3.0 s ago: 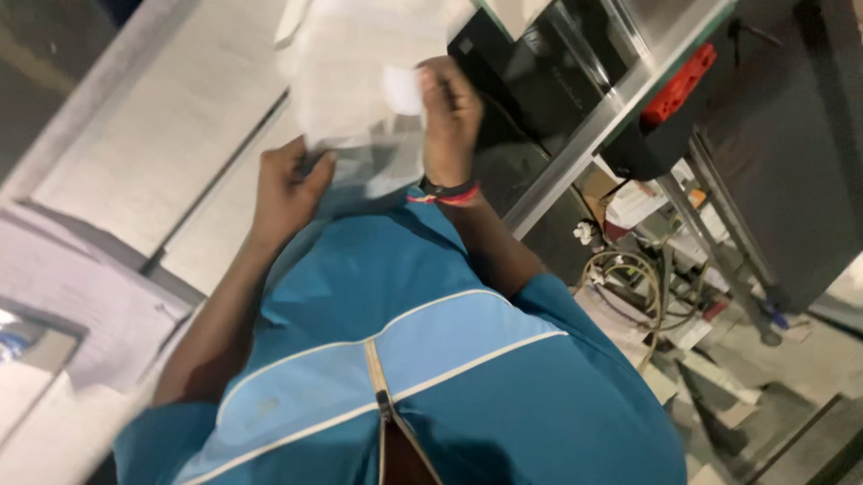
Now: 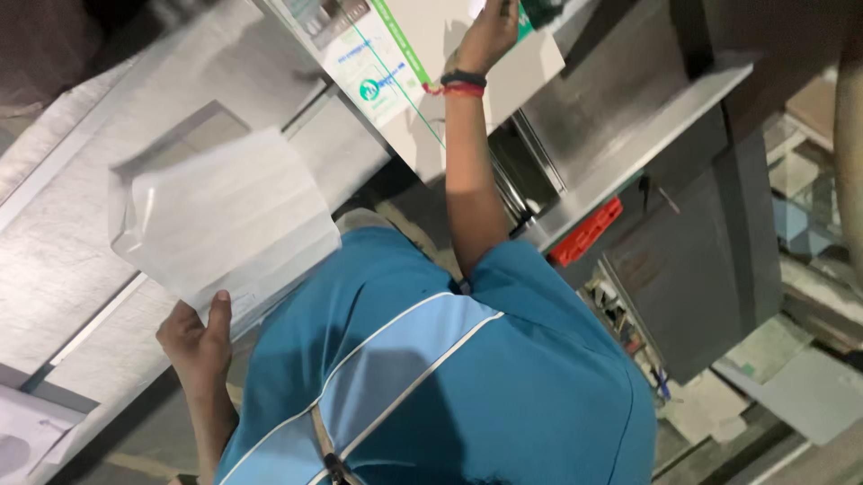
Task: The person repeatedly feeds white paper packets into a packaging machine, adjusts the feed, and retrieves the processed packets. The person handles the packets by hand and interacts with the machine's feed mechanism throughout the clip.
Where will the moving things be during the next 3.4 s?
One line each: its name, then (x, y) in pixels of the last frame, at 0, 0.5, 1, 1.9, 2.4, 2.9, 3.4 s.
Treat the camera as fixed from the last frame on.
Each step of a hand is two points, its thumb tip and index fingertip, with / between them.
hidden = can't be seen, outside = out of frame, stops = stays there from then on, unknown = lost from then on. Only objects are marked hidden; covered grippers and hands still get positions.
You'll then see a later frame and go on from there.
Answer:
stapled white paper sheets: (229, 222) (260, 197) (231, 207) (179, 275) (172, 320) (183, 309) (169, 315)
small white label: (477, 8) (469, 70) (457, 85) (338, 288) (389, 325) (390, 318) (385, 395)
left hand: (221, 294)/(212, 288) (232, 270)/(216, 243) (220, 270)/(199, 242) (161, 329)/(145, 302) (143, 360)/(133, 334) (146, 357)/(132, 326) (128, 357)/(111, 329)
right hand: outside (494, 67)/(478, 63) (475, 98)/(474, 66) (346, 288)/(354, 286) (395, 327)/(400, 325) (404, 325)/(404, 316) (396, 420)/(399, 405)

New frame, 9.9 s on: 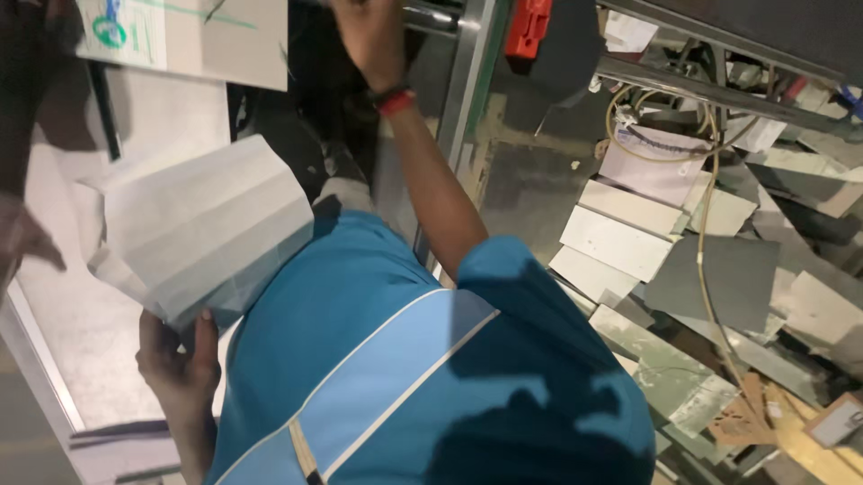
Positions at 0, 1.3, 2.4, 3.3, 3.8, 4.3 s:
stapled white paper sheets: (202, 232) (198, 302) (185, 338) (188, 333) (181, 318) (184, 328)
left hand: (205, 308)/(171, 287) (213, 361)/(186, 342) (192, 384)/(153, 364) (197, 378)/(159, 358) stops

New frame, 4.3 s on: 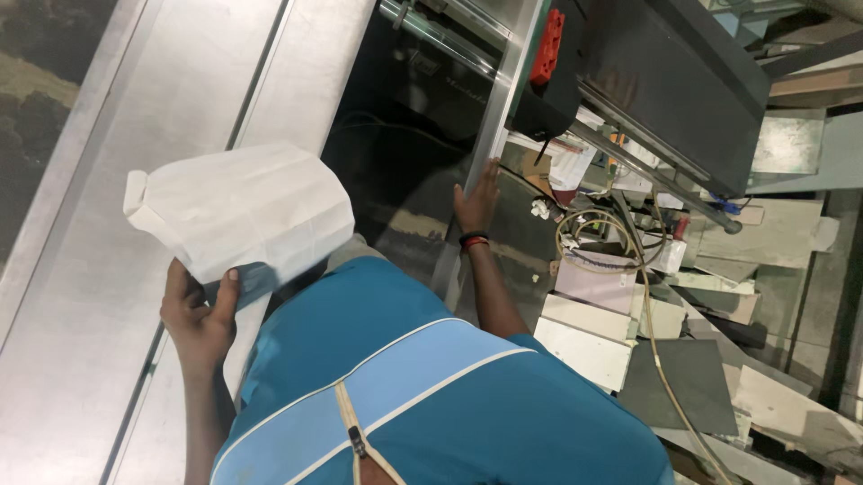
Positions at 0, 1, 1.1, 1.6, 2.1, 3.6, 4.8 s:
stapled white paper sheets: (245, 216) (243, 214) (243, 220) (272, 256) (336, 302) (653, 146) (685, 46)
beige board with green print: hidden hidden hidden hidden hidden (494, 16) outside
left hand: (231, 271)/(204, 242) (233, 273)/(198, 242) (230, 276)/(198, 246) (249, 310)/(208, 262) (312, 334)/(328, 313) (437, 159)/(427, 122) outside

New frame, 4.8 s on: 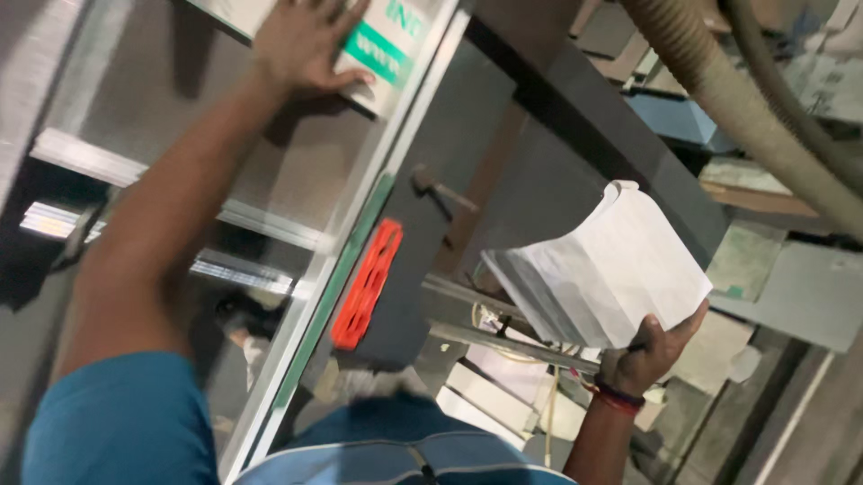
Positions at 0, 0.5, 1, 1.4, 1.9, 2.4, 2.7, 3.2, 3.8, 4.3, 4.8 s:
stapled white paper sheets: (604, 269) (612, 301) (607, 338) (613, 294) (428, 361) outside outside outside outside outside outside
beige board with green print: (337, 30) outside outside (447, 39) (392, 365) hidden hidden hidden hidden hidden hidden
right hand: (647, 324)/(701, 296) (638, 342)/(677, 324) (630, 392)/(689, 384) (642, 364)/(673, 343) (491, 399)/(483, 371) outside (186, 464)/(149, 414) outside/(142, 454) (146, 471)/(130, 440) (160, 471)/(165, 450) outside

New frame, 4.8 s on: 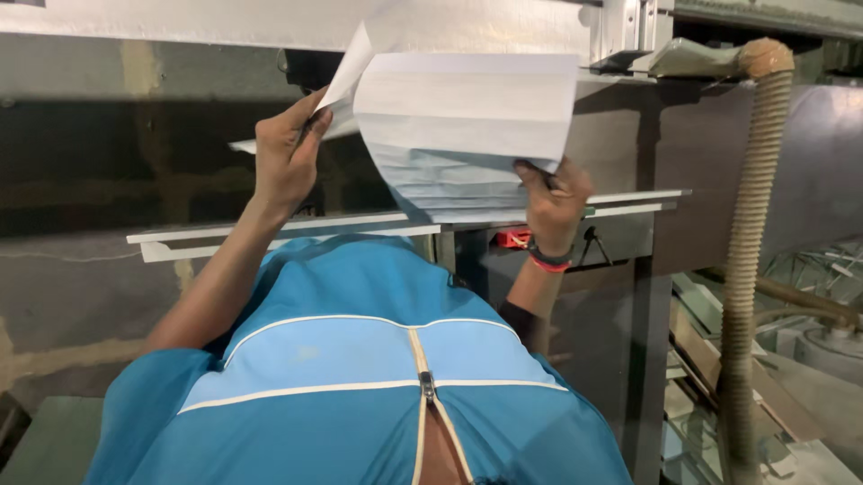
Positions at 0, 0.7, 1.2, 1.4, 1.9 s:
stapled white paper sheets: (452, 132) (455, 230) (462, 148) (439, 102) (441, 102)
left hand: (329, 112)/(333, 86) (409, 163)/(451, 153) (350, 79)/(355, 76) (287, 45)/(279, 48) (334, 108)/(327, 101)
right hand: (522, 165)/(530, 152) (575, 257)/(564, 238) (611, 192)/(616, 181) (577, 171)/(587, 171) (499, 113)/(506, 92)

